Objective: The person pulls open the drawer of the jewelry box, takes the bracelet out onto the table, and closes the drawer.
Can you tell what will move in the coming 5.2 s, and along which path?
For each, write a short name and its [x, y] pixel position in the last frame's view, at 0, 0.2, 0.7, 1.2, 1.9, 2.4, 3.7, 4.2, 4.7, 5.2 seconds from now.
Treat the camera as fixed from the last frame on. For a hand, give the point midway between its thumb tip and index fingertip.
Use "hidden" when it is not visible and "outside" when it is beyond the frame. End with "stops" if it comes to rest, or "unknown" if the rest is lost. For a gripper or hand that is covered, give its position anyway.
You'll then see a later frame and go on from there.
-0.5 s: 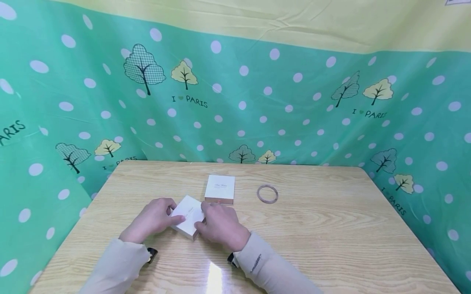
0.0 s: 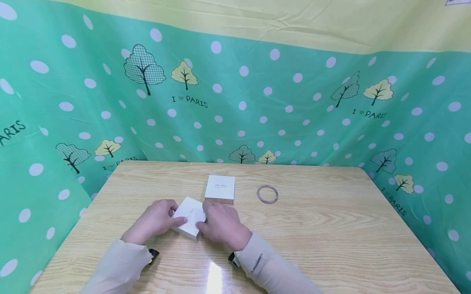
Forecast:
white jewelry box: [189, 217] [190, 217] [191, 218] [194, 219] [199, 220] [202, 220] [211, 221] stops
left hand: [178, 221] [179, 221] [181, 222] [184, 223] [189, 224] [192, 224] [202, 224] [205, 223] stops
right hand: [198, 222] [198, 222] [199, 218] [201, 215] [206, 220] [209, 220] [218, 218] stops

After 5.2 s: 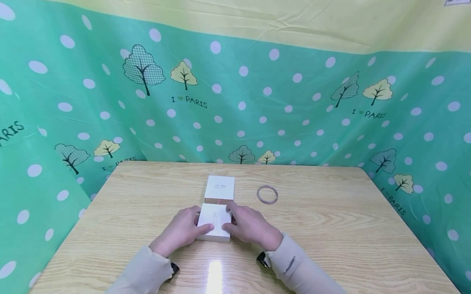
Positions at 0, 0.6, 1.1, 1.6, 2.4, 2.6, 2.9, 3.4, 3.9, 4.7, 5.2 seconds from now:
right hand: [221, 219] [221, 219] [227, 215] [229, 221] [230, 224] [231, 225] [233, 227] stops

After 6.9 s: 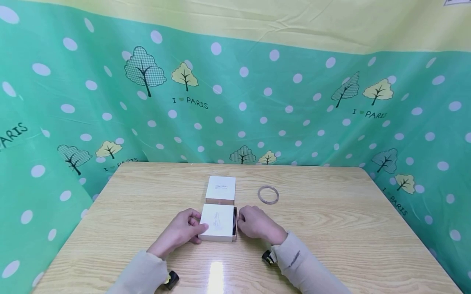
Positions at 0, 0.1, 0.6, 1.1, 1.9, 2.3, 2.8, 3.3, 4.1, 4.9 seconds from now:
right hand: [239, 226] [239, 226] [240, 226] [240, 226] [242, 226] [242, 226] [243, 227] [244, 226] [249, 226] [253, 227]

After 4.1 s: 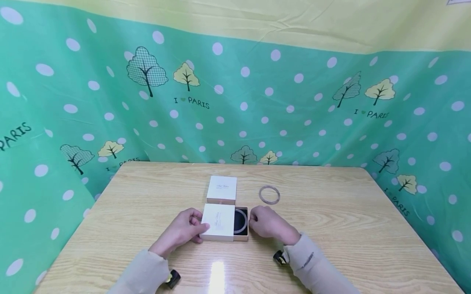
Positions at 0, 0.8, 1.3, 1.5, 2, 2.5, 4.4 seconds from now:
right hand: [250, 226] [255, 227] [256, 226] [256, 226] [258, 226] [259, 227] [262, 226]

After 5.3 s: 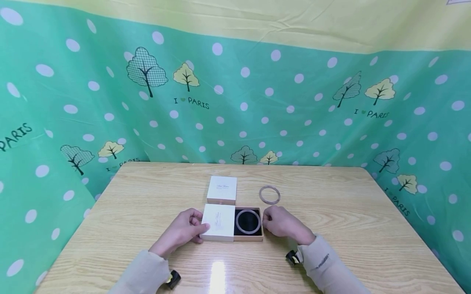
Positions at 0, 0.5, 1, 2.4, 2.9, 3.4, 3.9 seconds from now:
right hand: [264, 226] [263, 216] [254, 215] [238, 222] stops

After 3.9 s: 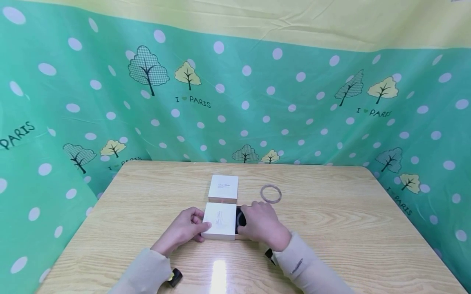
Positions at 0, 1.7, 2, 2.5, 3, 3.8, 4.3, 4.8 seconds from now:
gray bangle bracelet: [249, 220] [250, 218] [250, 217] [254, 216] [257, 216] [265, 218] [269, 218] [274, 218]
right hand: [238, 222] [241, 218] [242, 218] [245, 217] [248, 217] [257, 220] [261, 220] [266, 219]

